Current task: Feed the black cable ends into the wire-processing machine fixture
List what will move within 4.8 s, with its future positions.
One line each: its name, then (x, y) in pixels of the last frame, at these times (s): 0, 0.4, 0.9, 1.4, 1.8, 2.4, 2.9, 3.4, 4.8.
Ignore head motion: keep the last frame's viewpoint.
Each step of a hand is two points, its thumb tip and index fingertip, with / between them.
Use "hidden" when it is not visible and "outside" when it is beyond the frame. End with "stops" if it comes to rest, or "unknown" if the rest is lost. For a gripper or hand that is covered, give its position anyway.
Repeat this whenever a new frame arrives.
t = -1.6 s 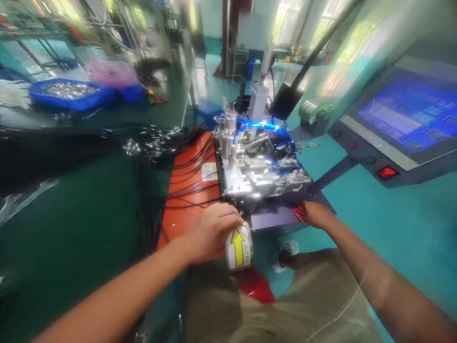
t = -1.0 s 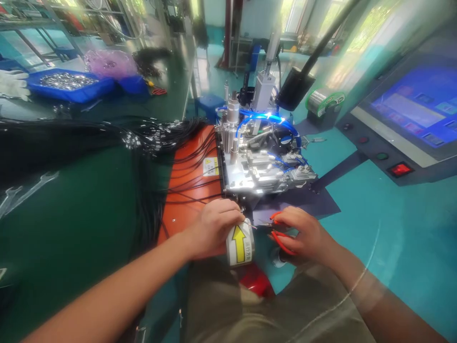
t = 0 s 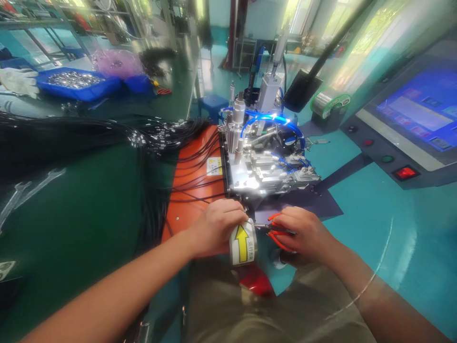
red-handled scissors: (273, 230) (273, 229) (273, 228) (296, 208) (298, 203) stops
black cable with stripped end: (247, 219) (247, 219) (247, 219) (248, 217) (248, 216) (248, 212) (247, 212) (247, 211) (246, 208)
left hand: (241, 223)/(245, 225) (241, 223)/(246, 225) (241, 221)/(245, 224) (242, 219)/(248, 223) (244, 220)/(248, 219) (243, 219)/(247, 217) stops
right hand: (276, 231)/(276, 230) (276, 229)/(277, 230) (275, 226)/(279, 230) (304, 209)/(295, 205) (299, 206)/(295, 200) (257, 215)/(253, 217) (255, 215)/(251, 216) (255, 214)/(251, 216) (253, 208)/(249, 210)

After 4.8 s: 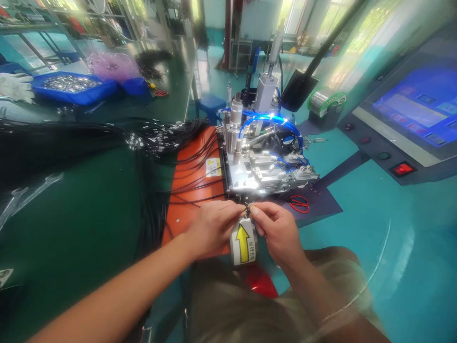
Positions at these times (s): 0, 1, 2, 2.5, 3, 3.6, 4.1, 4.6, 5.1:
left hand: (241, 217)/(245, 216) (241, 218)/(244, 218) (241, 220)/(245, 218) (240, 222)/(245, 220) (232, 213)/(244, 210) stops
right hand: (253, 208)/(249, 210) (253, 211)/(253, 216) (263, 206)/(260, 209) (257, 207)/(258, 215) (253, 204)/(254, 213) (252, 203)/(251, 212) stops

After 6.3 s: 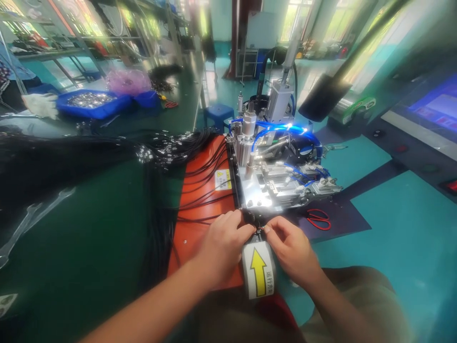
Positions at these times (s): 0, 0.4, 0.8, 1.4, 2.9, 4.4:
black cable with stripped end: (257, 230) (256, 229) (256, 229) (257, 229) (247, 230) (247, 233)
left hand: (243, 234)/(253, 234) (243, 234)/(253, 232) (243, 233)/(252, 233) (244, 234)/(253, 233) (236, 232)/(241, 237) (239, 243)/(237, 247)
right hand: (267, 227)/(268, 238) (271, 224)/(263, 223) (268, 227)/(261, 224) (268, 226)/(266, 231) (267, 225)/(265, 235) (285, 234)/(285, 248)

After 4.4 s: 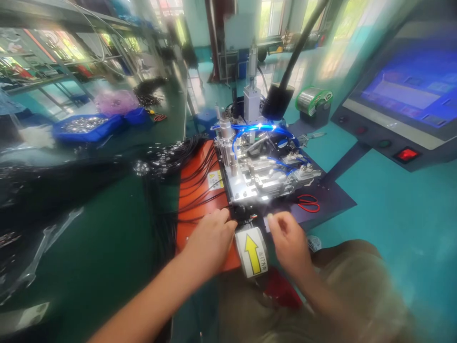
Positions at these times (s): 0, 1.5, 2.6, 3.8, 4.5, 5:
black cable with stripped end: (239, 223) (256, 229) (257, 225) (255, 223) stops
left hand: (232, 232)/(232, 236) (250, 230)/(256, 235) (253, 231)/(258, 231) (250, 232)/(255, 230) stops
right hand: (270, 218)/(272, 230) (258, 238)/(257, 223) (268, 226)/(265, 227) (265, 222)/(262, 225) (264, 220)/(261, 223) (263, 219)/(259, 221)

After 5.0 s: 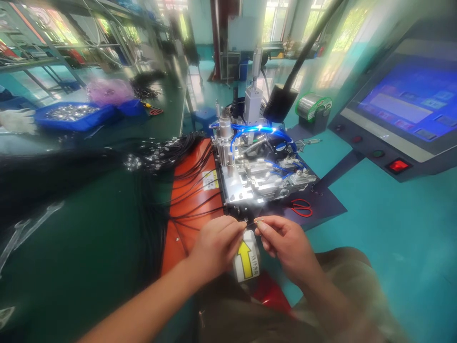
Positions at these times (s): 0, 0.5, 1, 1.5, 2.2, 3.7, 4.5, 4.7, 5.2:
left hand: (243, 234)/(247, 232) (240, 233)/(246, 234) (244, 235)/(246, 234) (244, 236)/(246, 237) (246, 238)/(244, 244) (230, 228)/(242, 223) (230, 227)/(239, 225) (230, 227)/(239, 225) (227, 229)/(239, 223)
right hand: (258, 222)/(254, 224) (255, 219)/(252, 219) (257, 221)/(252, 224) (256, 227)/(256, 225) (249, 222)/(250, 228) (251, 214)/(252, 224) stops

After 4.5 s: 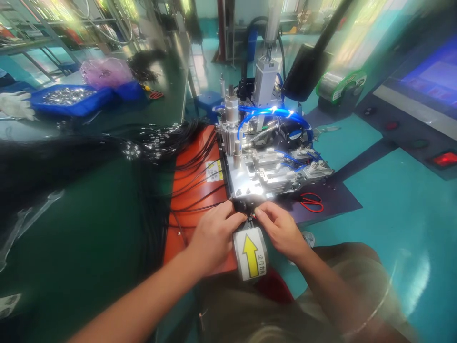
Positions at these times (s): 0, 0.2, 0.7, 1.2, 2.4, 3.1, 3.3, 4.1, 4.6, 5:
left hand: (235, 223)/(245, 221) (234, 223)/(245, 221) (231, 225)/(245, 218) (230, 226)/(245, 220) (237, 224)/(244, 224) (231, 225)/(237, 228) (231, 224)/(235, 229) (229, 225)/(234, 228) (229, 228)/(234, 230) (232, 242)/(238, 230)
right hand: (257, 210)/(258, 220) (257, 210)/(258, 220) (258, 209)/(258, 220) (257, 210)/(258, 220) (255, 210)/(255, 220) (259, 215)/(258, 223) (258, 215)/(258, 222) (258, 211)/(253, 213) (256, 211)/(255, 218) (264, 242)/(260, 246)

